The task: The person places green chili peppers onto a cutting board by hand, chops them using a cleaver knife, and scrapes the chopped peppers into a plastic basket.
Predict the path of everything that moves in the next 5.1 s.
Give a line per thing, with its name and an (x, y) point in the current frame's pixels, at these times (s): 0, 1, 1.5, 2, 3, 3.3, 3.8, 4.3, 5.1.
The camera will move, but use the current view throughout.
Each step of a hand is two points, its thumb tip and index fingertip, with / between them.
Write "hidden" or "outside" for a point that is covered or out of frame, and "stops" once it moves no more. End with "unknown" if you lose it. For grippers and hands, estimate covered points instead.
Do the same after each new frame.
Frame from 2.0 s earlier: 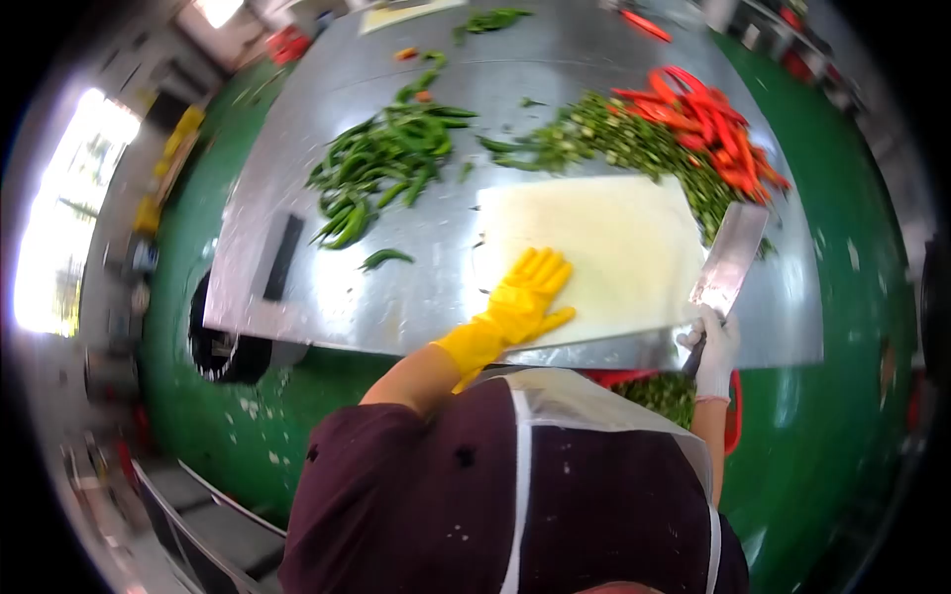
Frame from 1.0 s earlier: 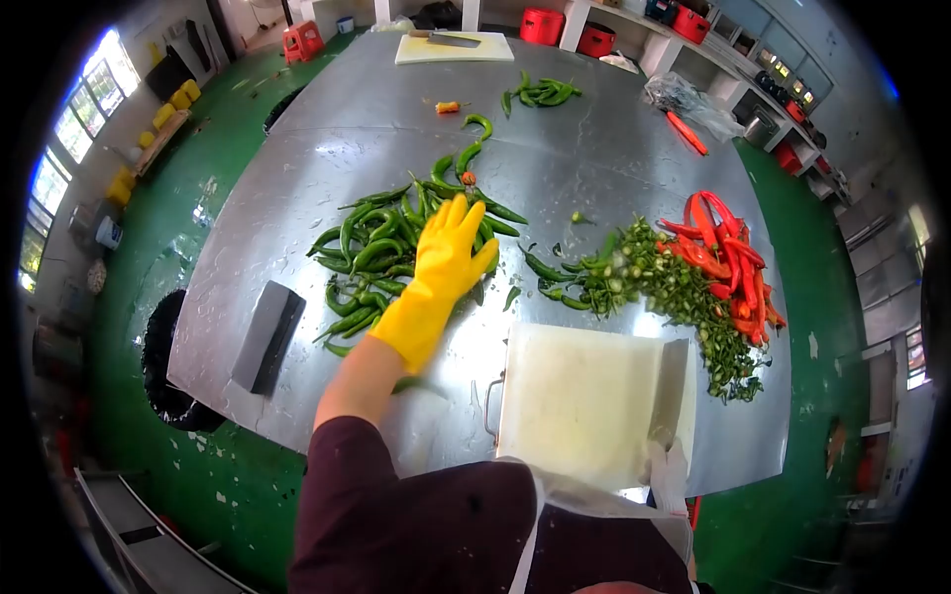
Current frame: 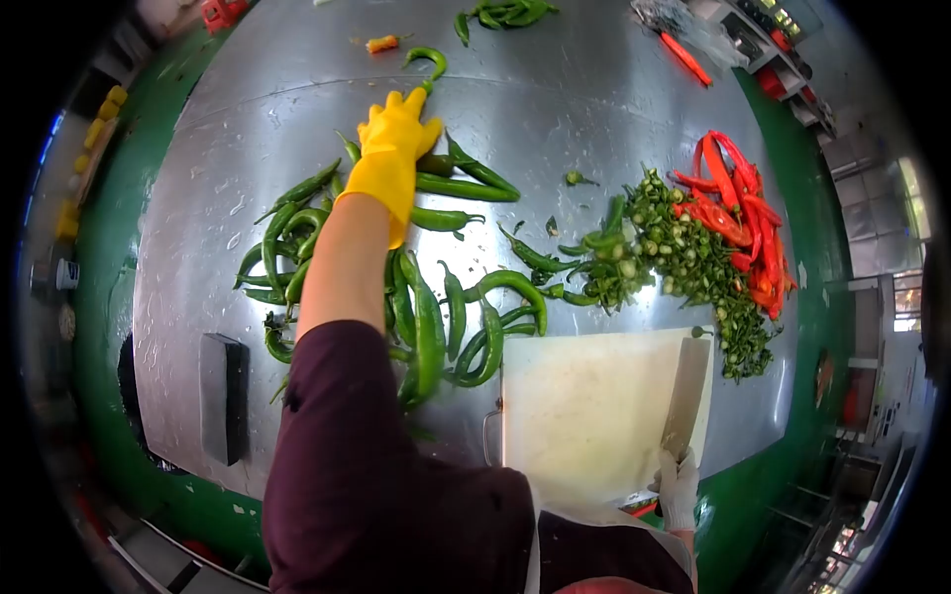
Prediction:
pair of green chili peppers, one light and one dark: (471, 178) (462, 169) (626, 397) (620, 402) stops
pair of long green chili peppers: hidden hidden hidden (395, 287) (401, 340) (412, 332) (629, 389) (505, 432) (606, 436)
left hand: (435, 116)/(419, 90) (491, 189)/(502, 165) (631, 384)/(605, 354) (410, 319)/(385, 302) (393, 330)/(426, 312) (439, 332)/(429, 276) (646, 437)/(639, 420) (544, 472)/(526, 438) (585, 454)/(625, 429)
right hand: (664, 454)/(668, 450) (663, 451)/(670, 442) (666, 444)/(671, 432) (666, 456)/(672, 444) (669, 457)/(673, 443) (656, 454)/(660, 438) (658, 449)/(666, 433) (636, 426)/(641, 403) (669, 450)/(675, 434)

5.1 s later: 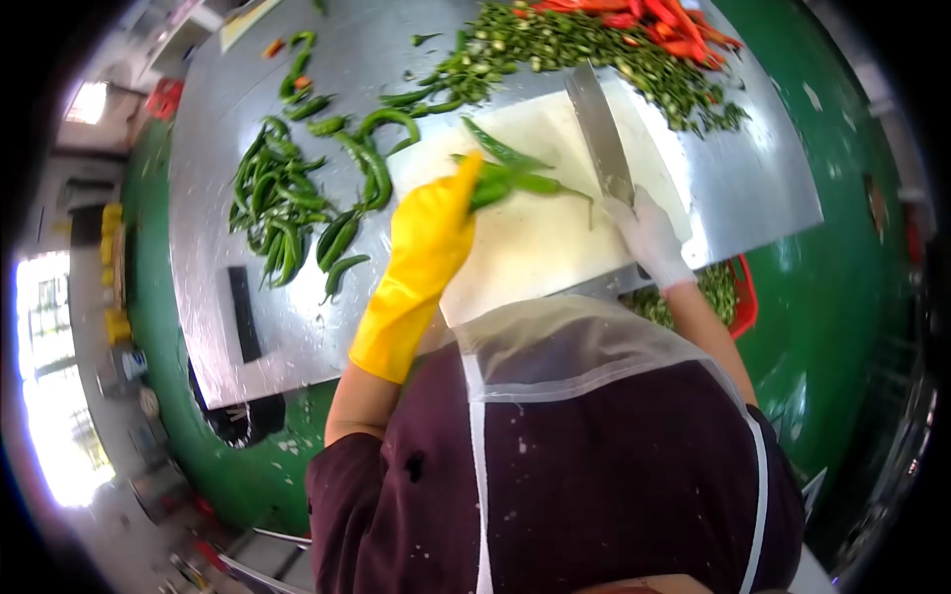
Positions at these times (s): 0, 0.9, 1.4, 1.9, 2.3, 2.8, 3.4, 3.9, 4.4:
steel cleaver knife: (599, 134) (664, 182) (663, 182) (675, 187) (635, 176) (545, 184) (525, 192) (537, 170) (469, 233)
pair of green chili peppers, one light and one dark: (517, 166) (535, 165) (558, 167) (532, 156) stops
pair of long green chili peppers: (486, 187) (551, 220) (551, 220) (551, 220) (550, 212) (532, 211) (526, 211) (528, 215) (535, 211)
left hand: (462, 206)/(475, 159) (508, 148)/(533, 137) (546, 149)/(560, 137) (505, 247)/(515, 216) (506, 243)/(504, 227) (486, 255)/(481, 250) (477, 263)/(462, 265) (498, 258)/(476, 272) (415, 294)/(407, 269)
right hand: (608, 202)/(623, 194) (660, 250)/(665, 251) (655, 247)/(666, 255) (666, 243)/(668, 257) (646, 263)/(656, 249) (584, 259)/(591, 245) (577, 261)/(581, 256) (576, 252)/(580, 236) (540, 285)/(550, 274)

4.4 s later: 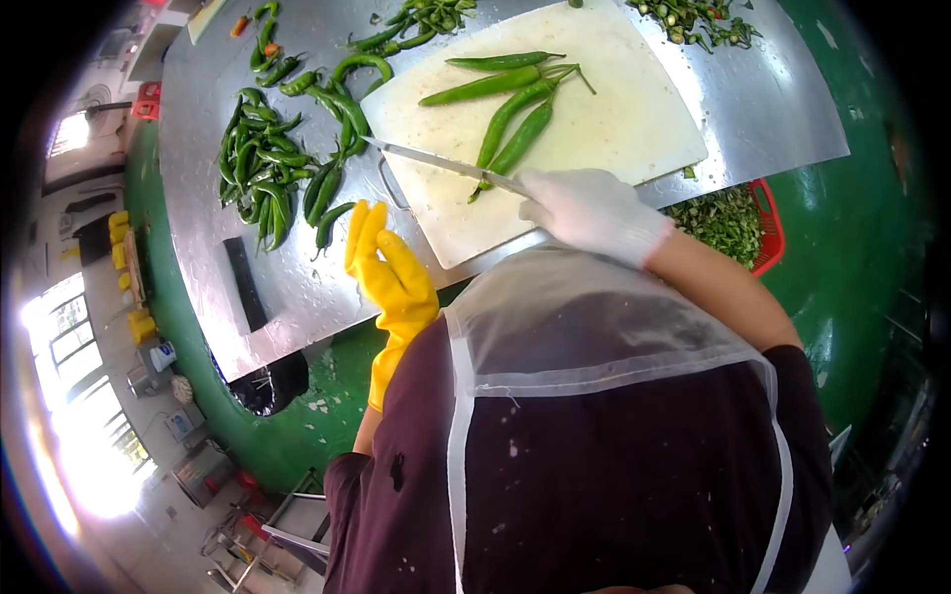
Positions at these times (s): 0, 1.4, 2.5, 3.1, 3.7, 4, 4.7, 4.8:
steel cleaver knife: (443, 163) (657, 83) (625, 122) (621, 123) (602, 132) (584, 141) (547, 120) (550, 125)
pair of long green chili peppers: (514, 131) (565, 122) (544, 140) (538, 145) (533, 146) (529, 147) (535, 151) (537, 156)
left hand: (388, 235)/(376, 209) (554, 160)/(561, 125) (549, 160)/(542, 121) (536, 181)/(526, 135) (536, 179)/(529, 135) (532, 175)/(526, 139) (535, 170)/(539, 155) (531, 168)/(535, 153)
right hand: (528, 212)/(541, 199) (667, 155)/(683, 159) (652, 216)/(664, 219) (651, 212)/(667, 218) (653, 220)/(661, 219) (655, 222)/(656, 223) (608, 180)/(623, 182) (611, 185)/(628, 190)

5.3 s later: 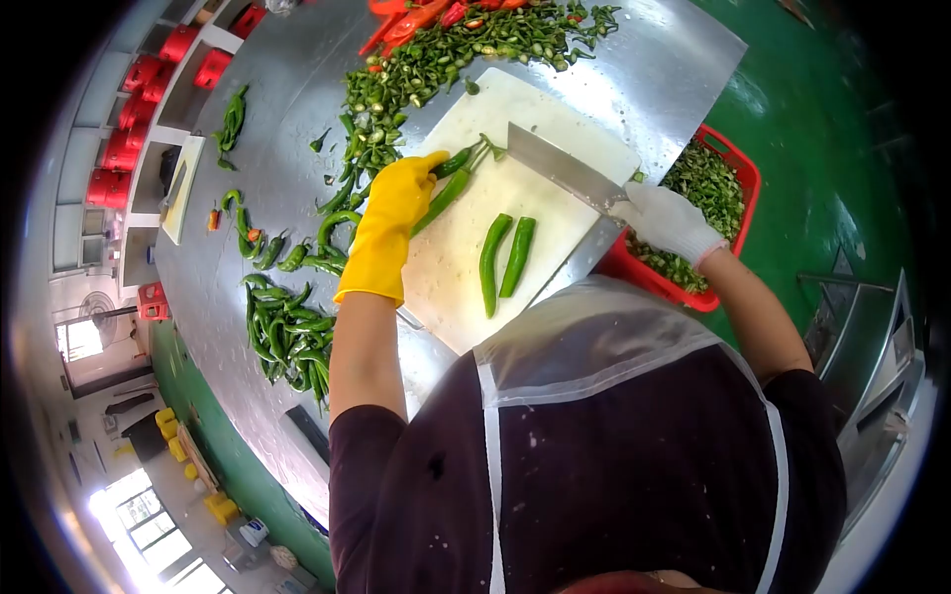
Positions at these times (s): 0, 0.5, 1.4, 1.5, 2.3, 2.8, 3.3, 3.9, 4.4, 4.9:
steel cleaver knife: (565, 168) (540, 169) (487, 153) (497, 123) (616, 112) (625, 176) (612, 193) (612, 194) (605, 192) (597, 185)
pair of green chili peppers, one light and one dark: (446, 181) (452, 188) (462, 212) (466, 217) (545, 155) (550, 155) (562, 154) stops
pair of long green chili peppers: (505, 260) (505, 260) (505, 260) (505, 260) (554, 201) stops
left hand: (432, 176)/(443, 156) (456, 204)/(444, 184) (464, 227)/(457, 210) (466, 233)/(456, 218) (561, 226)/(544, 162) (551, 208)/(547, 171) (550, 202)/(549, 173) (561, 214)/(551, 184) stops
right hand: (613, 204)/(630, 204) (602, 209)/(619, 209) (547, 151)/(561, 151) (560, 114)/(559, 112) (628, 164)/(625, 167) (630, 228)/(624, 229) (618, 246)/(612, 243) (615, 247)/(607, 242) (609, 247)/(603, 243) (604, 240)/(600, 240)

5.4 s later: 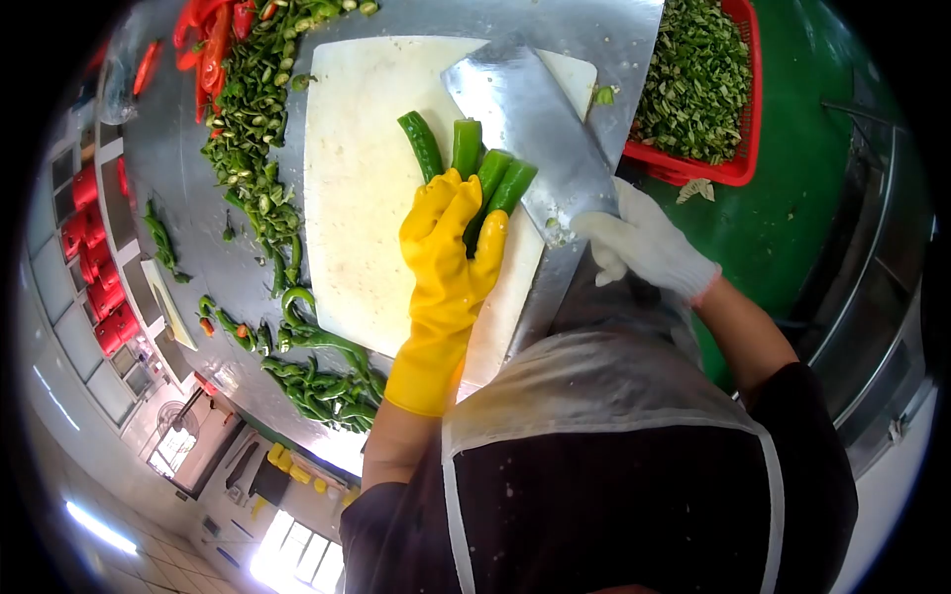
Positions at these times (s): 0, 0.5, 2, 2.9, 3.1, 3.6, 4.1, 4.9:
steel cleaver knife: (532, 134) (527, 178) (504, 151) (491, 205) (471, 212) (460, 265) (368, 97) (371, 229)
pair of green chili peppers, one light and one dark: (444, 148) (445, 148) (449, 162) (438, 165) (408, 168) (342, 227) (376, 215) (369, 267)
pair of long green chili peppers: (501, 186) (504, 191) (481, 191) (474, 193) (460, 194) (379, 238) (417, 224) (409, 257)
left hand: (496, 212)/(479, 189) (493, 218)/(473, 182) (484, 216)/(429, 176) (483, 217)/(386, 180) (488, 219)/(385, 182) (414, 242)/(333, 234) (464, 240)/(355, 220) (423, 275)/(387, 261)
right hand: (574, 224)/(569, 210) (569, 266)/(563, 243) (547, 230)/(554, 219) (535, 278)/(543, 251) (516, 276)/(523, 240) (485, 306)/(502, 266) (483, 97)/(488, 67) (478, 216)/(479, 191)

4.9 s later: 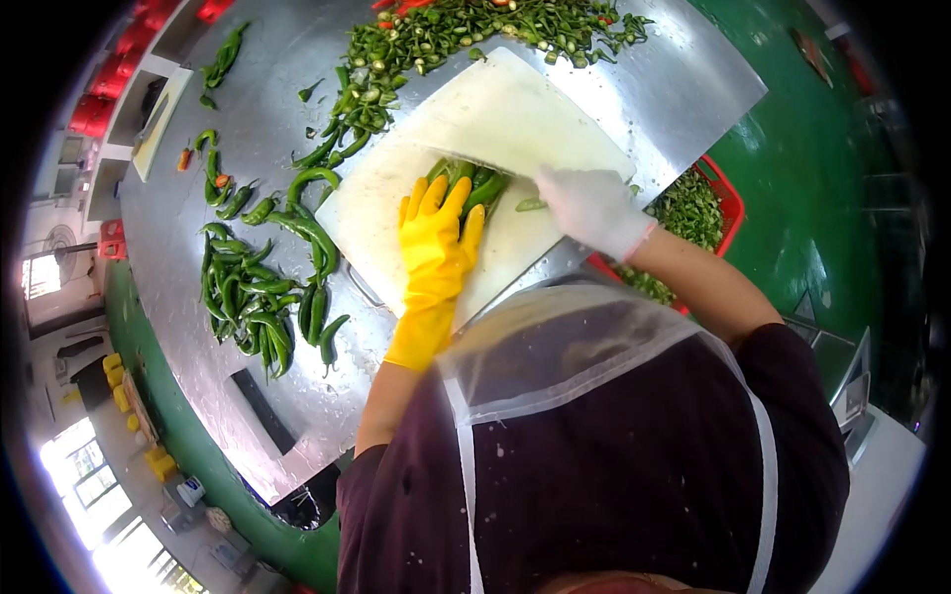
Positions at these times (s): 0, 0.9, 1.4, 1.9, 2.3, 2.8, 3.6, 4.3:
steel cleaver knife: (473, 157) (460, 150) (464, 169) (432, 172) (444, 146) (423, 175) (434, 185) (419, 192)
pair of green chili peppers, one light and one dark: (450, 177) (457, 175) (442, 176) (434, 177) (439, 185) (431, 180) (425, 196) (412, 208)
pair of long green chili peppers: (484, 190) (482, 194) (477, 192) (478, 199) (478, 201) (472, 205) (465, 214) (461, 231)
left hand: (479, 209)/(466, 182) (482, 215)/(440, 164) (464, 206)/(456, 188) (460, 204)/(457, 187) (455, 209)/(449, 195) (447, 201)/(446, 202) (439, 211)/(437, 214) (434, 230)/(428, 221)
right hand: (546, 195)/(552, 185) (539, 182)/(544, 171) (557, 192)/(559, 183) (508, 182)/(516, 179) (529, 171)/(533, 163) (499, 181)/(511, 183) (505, 193)/(516, 180) (487, 209)/(499, 195)

